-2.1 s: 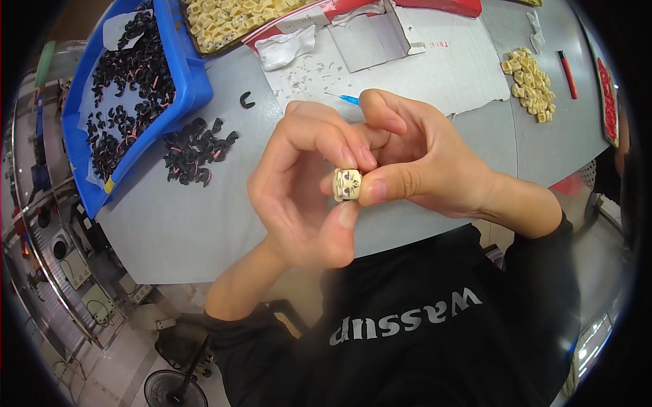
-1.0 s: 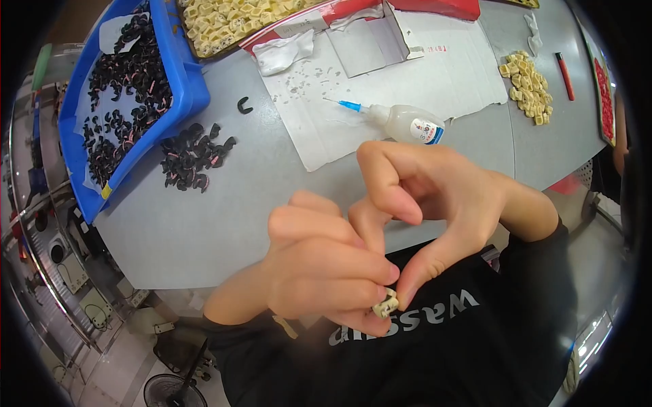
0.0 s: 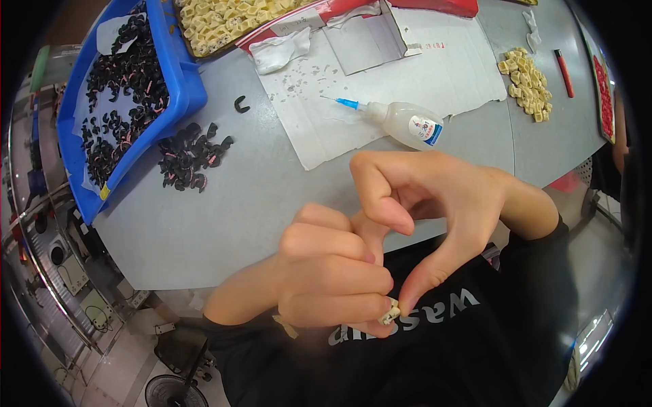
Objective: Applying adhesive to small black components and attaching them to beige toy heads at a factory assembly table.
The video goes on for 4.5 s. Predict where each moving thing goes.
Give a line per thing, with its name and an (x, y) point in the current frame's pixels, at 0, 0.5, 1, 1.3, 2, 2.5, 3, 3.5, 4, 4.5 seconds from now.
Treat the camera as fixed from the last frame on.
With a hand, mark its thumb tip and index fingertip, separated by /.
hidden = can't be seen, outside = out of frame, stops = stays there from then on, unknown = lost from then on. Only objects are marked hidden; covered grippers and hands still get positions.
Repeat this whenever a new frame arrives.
beige toy head with black piece: (390, 311) (388, 310) (385, 310) (381, 304) (356, 231) (357, 206) (348, 188) stops
left hand: (401, 323)/(389, 303) (401, 322)/(381, 298) (403, 318)/(369, 294) (398, 312)/(378, 291) (369, 245)/(356, 202) (348, 212)/(357, 179) (337, 207)/(350, 165) (337, 204)/(351, 162) stops

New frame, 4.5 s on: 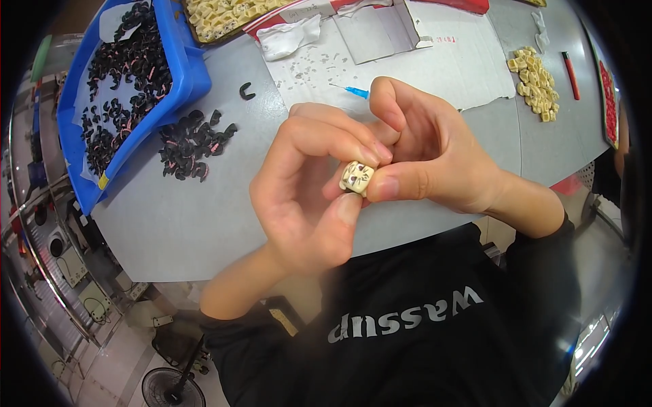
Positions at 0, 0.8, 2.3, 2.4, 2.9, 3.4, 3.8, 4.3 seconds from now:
beige toy head with black piece: (357, 178) (400, 183) (393, 174) stops
glue bottle with blue nozzle: (360, 93) (360, 93) (421, 58) (418, 45) (474, 10) (469, 19) (464, 23) (458, 20)
black C-shaped piece: hidden hidden hidden hidden (353, 92) (378, 121) (375, 116) (348, 109)
left hand: (348, 191)/(364, 154) (373, 183)/(391, 169) (250, 107)/(249, 91) (252, 104)/(249, 89) (344, 109)/(350, 89) (373, 126)/(375, 109) (371, 132)/(369, 117) (353, 129)/(318, 75)
right hand: (377, 199)/(393, 125) (444, 98)/(469, 64) (468, 42)/(380, 24) (464, 22)/(373, 16) outside outside outside outside

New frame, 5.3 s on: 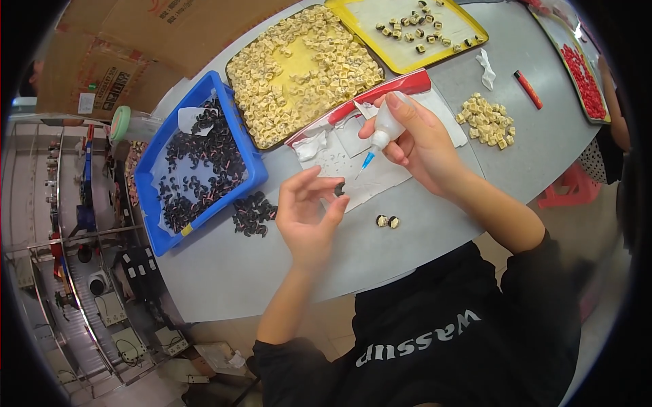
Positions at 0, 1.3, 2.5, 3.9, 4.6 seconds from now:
left hand: (345, 198)/(315, 168) (227, 183)/(227, 181) (290, 210)/(285, 212) (307, 225)/(300, 225) (309, 226)/(300, 229)
right hand: (396, 93)/(377, 106) (406, 85)/(390, 102) stops

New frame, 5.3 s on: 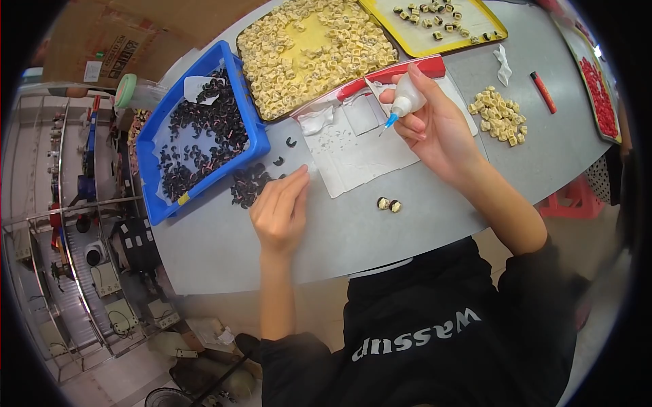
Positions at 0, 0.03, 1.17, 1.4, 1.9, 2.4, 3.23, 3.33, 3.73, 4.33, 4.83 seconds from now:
glue bottle with blue nozzle: (407, 96) (407, 96) (409, 95) (408, 96) (407, 96) (400, 107) (391, 123) stops
black C-shaped piece: (278, 161) (278, 161) (275, 164) (283, 166) (312, 172) (347, 180) (354, 189) stops
left hand: (305, 184)/(304, 178) (304, 184)/(304, 177) (278, 167)/(277, 159) (284, 173)/(280, 162) (334, 172)/(325, 157) (359, 189)/(333, 156) (377, 210)/(325, 168) (377, 210)/(325, 168) (375, 205)/(327, 170) (374, 205)/(328, 170) (371, 199)/(332, 169)
right hand: (421, 69)/(411, 89) (421, 69)/(411, 89) (422, 67)/(414, 89) (422, 65)/(405, 86) (420, 69)/(405, 86) (411, 76)/(387, 88) (394, 96)/(378, 105) (394, 97)/(378, 105) stops

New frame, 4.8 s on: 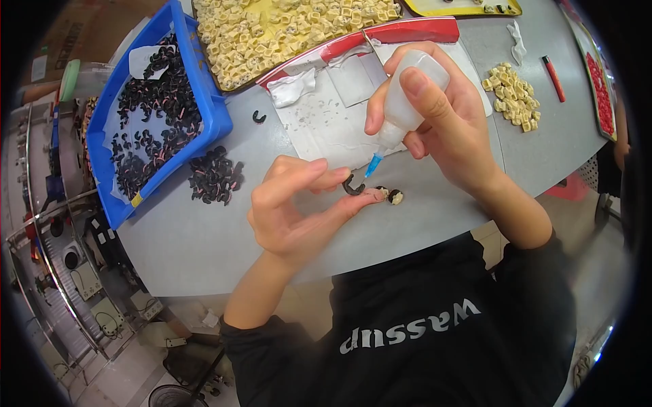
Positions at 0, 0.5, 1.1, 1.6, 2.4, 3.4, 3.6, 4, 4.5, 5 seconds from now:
glue bottle with blue nozzle: (411, 97) (413, 94) (412, 93) (410, 94) (411, 95) (412, 131) (396, 127) (410, 137) stops
black C-shaped piece: (351, 187) (350, 187) (354, 187) (355, 188) (355, 187) (285, 149) (285, 149) (292, 149) (305, 154) (309, 157)
left hand: (369, 193)/(322, 161) (373, 201)/(318, 167) (376, 200)/(314, 165) (377, 201)/(316, 166) (377, 201)/(315, 166) (312, 151)/(240, 139) (309, 150)/(241, 140) (308, 148)/(250, 137) (327, 155)/(264, 140) (333, 157)/(271, 148)
right hand: (418, 67)/(388, 69) (420, 63)/(391, 68) (425, 62)/(393, 64) (423, 63)/(391, 66) (421, 66)/(389, 70) (412, 139)/(419, 118) (405, 147)/(409, 130) (501, 97)/(502, 84) (516, 81)/(508, 71) (377, 112)/(364, 94)

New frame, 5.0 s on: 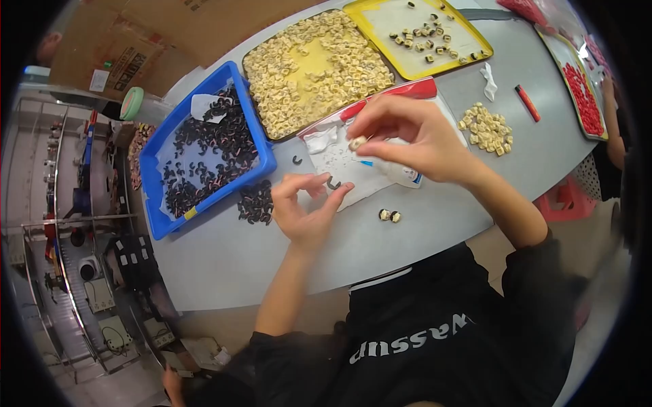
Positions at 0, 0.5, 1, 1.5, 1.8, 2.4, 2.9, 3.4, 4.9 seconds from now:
black C-shaped piece: (332, 184) (338, 195) (340, 198) (349, 210) (349, 216) (356, 218) (358, 237) (360, 247) (348, 180)
beige toy head: (358, 143) (344, 182) (346, 195) (354, 210) (355, 215) (362, 220) (361, 241) (364, 250) (353, 178)
left hand: (348, 186)/(308, 176) (358, 199)/(314, 189) (360, 205)/(314, 194) (361, 215)/(321, 209) (367, 219)/(328, 212) (377, 230)/(333, 213) (380, 250)/(332, 237) (381, 265)/(338, 246) (307, 176)/(319, 177)
right hand: (371, 151)/(362, 140) (356, 184)/(350, 173) (355, 197)/(352, 185) (361, 213)/(368, 174) (363, 218)/(370, 176) (370, 225)/(372, 176) (371, 245)/(371, 194) (374, 252)/(372, 199) (363, 174)/(357, 154)

